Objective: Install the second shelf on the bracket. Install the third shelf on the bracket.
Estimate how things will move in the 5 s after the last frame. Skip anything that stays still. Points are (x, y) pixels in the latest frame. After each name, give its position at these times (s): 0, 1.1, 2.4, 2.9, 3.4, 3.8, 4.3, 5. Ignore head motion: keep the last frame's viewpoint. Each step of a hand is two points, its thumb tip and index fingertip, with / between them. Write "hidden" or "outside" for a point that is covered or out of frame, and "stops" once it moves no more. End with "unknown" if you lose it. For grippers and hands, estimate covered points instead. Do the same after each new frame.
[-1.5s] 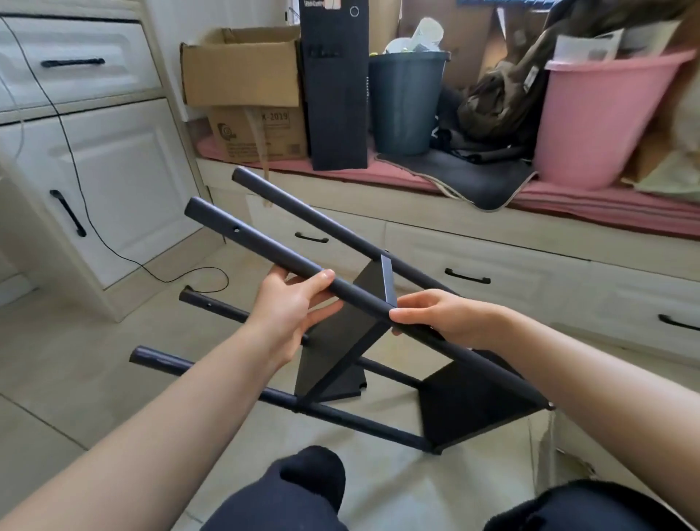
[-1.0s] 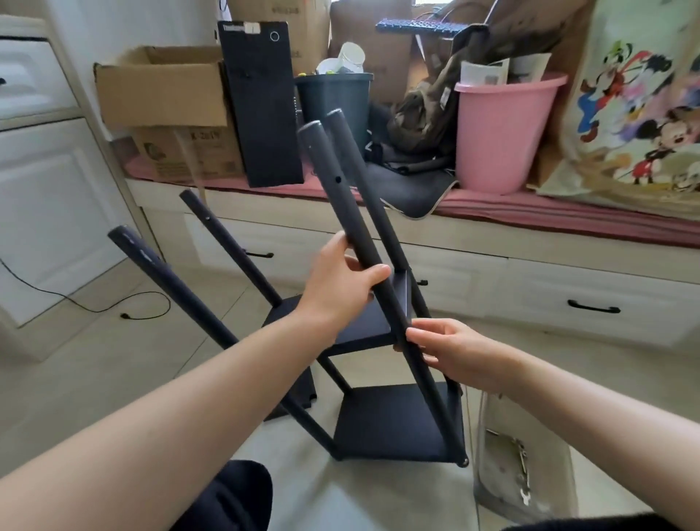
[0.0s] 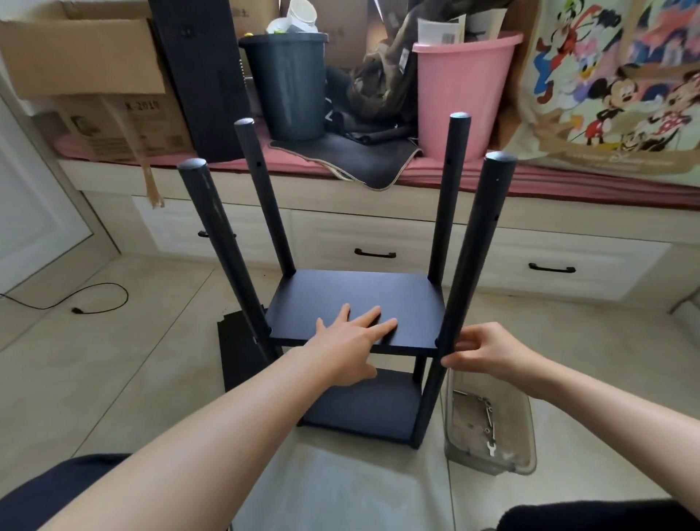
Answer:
black four-post rack frame: (355, 307) (367, 305) stops
black notched shelf panel: (243, 350) (243, 350) (243, 350) (240, 349) (244, 354) (229, 349) (172, 326) (100, 219)
left hand: (372, 368)/(394, 316) (379, 371)/(412, 321) (173, 381)/(183, 375) (224, 399)/(225, 394) (230, 399)/(225, 404) (197, 378)/(213, 380) (124, 334)/(148, 340) (6, 216)/(7, 228)
right hand: (444, 364)/(436, 348) (457, 352)/(452, 330) (254, 409)/(268, 415) (264, 384)/(277, 379) (269, 386)/(277, 390) (241, 370)/(246, 371) (184, 322)/(190, 326) (137, 152)/(146, 156)

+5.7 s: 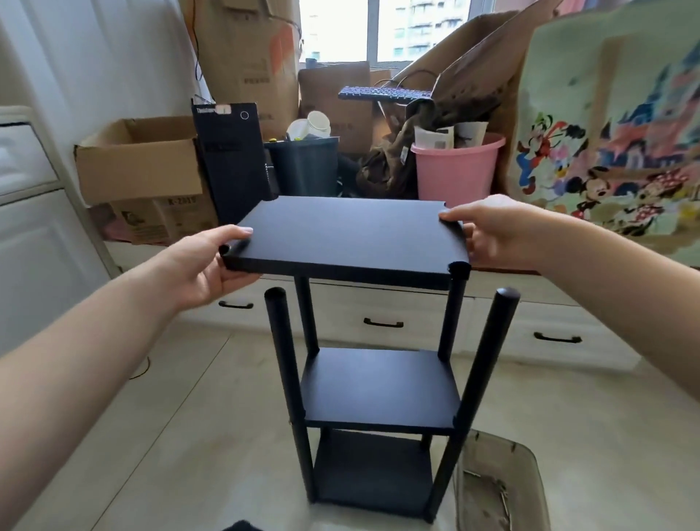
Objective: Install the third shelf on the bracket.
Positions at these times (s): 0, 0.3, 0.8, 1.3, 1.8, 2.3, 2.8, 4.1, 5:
black notched shelf panel: (348, 238) (387, 248) (386, 261) (385, 263) (390, 264) (391, 264) (388, 268) (386, 279) (381, 308)
left hand: (251, 235)/(252, 240) (297, 229)/(296, 248) (298, 242)/(297, 253) (301, 245)/(301, 257) (304, 245)/(299, 261) (303, 246)/(308, 265) (302, 252)/(304, 268) (303, 256)/(302, 282) (306, 282)/(313, 300)
right hand: (436, 221)/(438, 225) (470, 221)/(470, 234) (466, 240)/(466, 246) (461, 244)/(463, 252) (459, 242)/(462, 252) (465, 231)/(475, 251) (463, 232)/(475, 252) (456, 244)/(472, 272) (449, 278)/(460, 304)

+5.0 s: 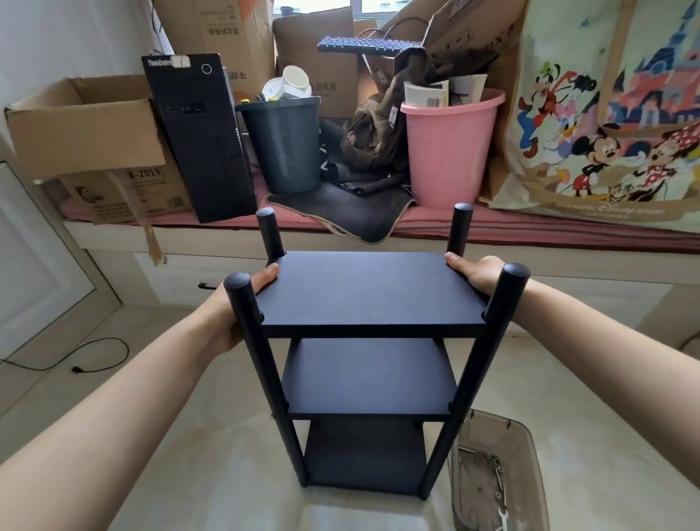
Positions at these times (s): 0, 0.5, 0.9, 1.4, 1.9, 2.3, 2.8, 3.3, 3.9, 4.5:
black four-post rack frame: (369, 381) (367, 383) (366, 403) (364, 411) (370, 417) (364, 411) (368, 408) (368, 403) (387, 429) (384, 437)
black notched shelf panel: (369, 290) (365, 290) (367, 309) (366, 304) (367, 299) (363, 299) (364, 295) (357, 285) (365, 284) (364, 286)
left hand: (280, 264)/(290, 285) (273, 268)/(287, 281) (276, 310)/(275, 324) (274, 296)/(282, 315) (284, 303)/(303, 312) (307, 324)/(313, 328) (305, 317)/(315, 314) (316, 309)/(324, 292) (352, 309)/(346, 285) (351, 310)/(349, 291)
right hand: (444, 254)/(457, 283) (478, 285)/(475, 297) (488, 314)/(478, 324) (430, 304)/(419, 305) (436, 291)/(424, 294) (438, 274)/(419, 280) (438, 274)/(423, 279) (419, 304)/(400, 311) (415, 353)/(422, 304) (397, 360)/(404, 317)

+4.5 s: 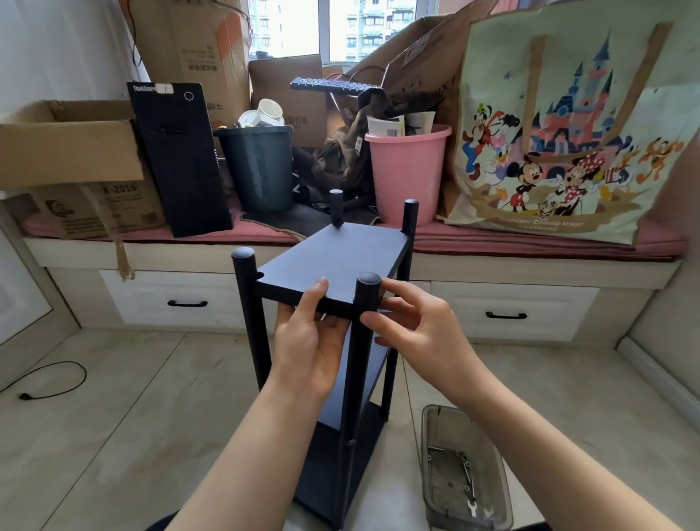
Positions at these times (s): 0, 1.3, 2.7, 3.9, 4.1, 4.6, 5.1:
black four-post rack frame: (352, 378) (370, 393) stops
black notched shelf panel: (334, 266) (360, 264) (361, 272) (368, 276) (368, 275) (361, 270) (358, 265)
silver screw: hidden hidden hidden hidden hidden (413, 439) (440, 311)
left hand: (323, 283)/(321, 274) (369, 287)/(371, 276) (371, 296)/(375, 289) (375, 301)/(380, 311) (376, 301)/(382, 306) (372, 297)/(375, 297) (371, 292)/(376, 289)
right hand: (362, 316)/(366, 279) (442, 392)/(439, 404) (426, 529)/(418, 530) (422, 511)/(414, 514) (422, 502)/(415, 504) (427, 437)/(416, 436) (450, 327)/(437, 315)

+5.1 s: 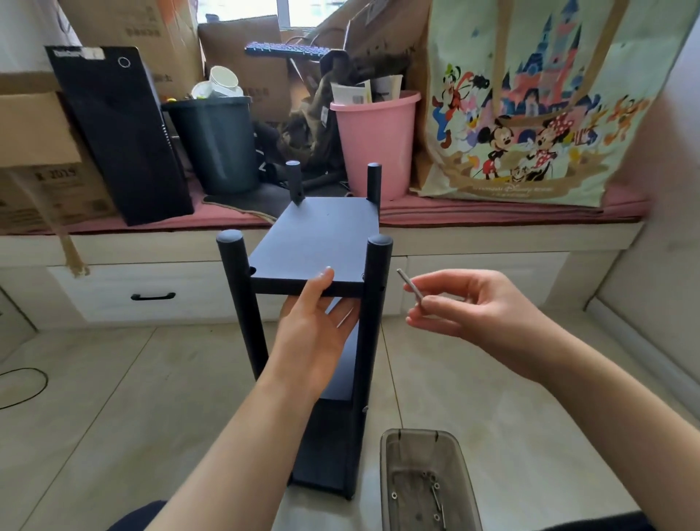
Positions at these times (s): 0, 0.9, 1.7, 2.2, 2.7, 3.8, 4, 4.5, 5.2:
silver screw: (410, 285) (390, 297) (383, 293) (383, 294) (381, 292) stops
left hand: (336, 270)/(341, 267) (334, 270)/(336, 264) (332, 269)/(336, 262) (329, 265)/(332, 257) stops
right hand: (421, 301)/(406, 290) (398, 306)/(391, 296) (389, 301)/(387, 295) (390, 302)/(387, 292) (385, 299)/(388, 296) (386, 300)/(382, 298) (387, 297)/(384, 294) stops

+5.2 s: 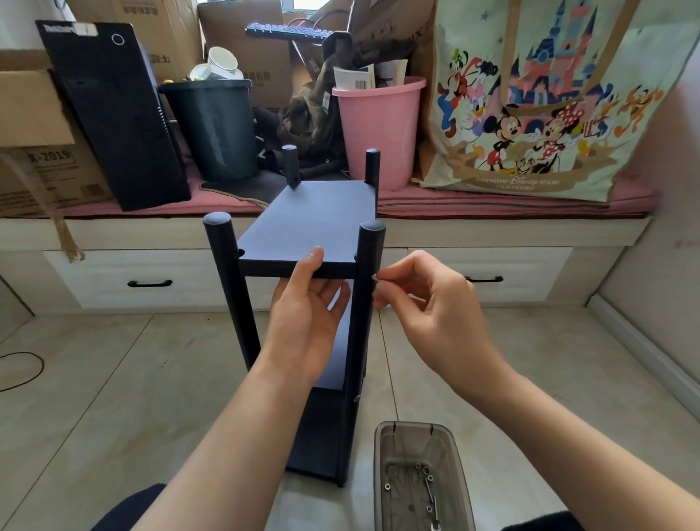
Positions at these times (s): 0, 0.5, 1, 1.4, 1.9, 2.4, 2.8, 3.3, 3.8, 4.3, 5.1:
black four-post rack frame: (338, 368) (338, 368) (338, 368) (338, 368) (338, 368) (338, 368) (338, 368) (338, 368) (320, 359) (315, 351) (322, 365)
left hand: (322, 249)/(327, 243) (323, 252)/(328, 247) (322, 251)/(327, 243) (321, 251)/(326, 245) (320, 253)/(325, 249) (320, 252)/(326, 245) (322, 250)/(327, 246) (321, 251)/(328, 244) (307, 258)/(315, 254) (278, 258)/(276, 257) (365, 310)/(327, 241)
right hand: (380, 285)/(378, 283) (381, 288)/(381, 286) (382, 284)/(380, 285) (379, 282)/(377, 284) (374, 278)/(384, 280) (374, 279)/(383, 283) (372, 277)/(381, 281) (364, 278)/(367, 225) (352, 287)/(341, 237) (349, 287)/(338, 241) (345, 286)/(330, 248)

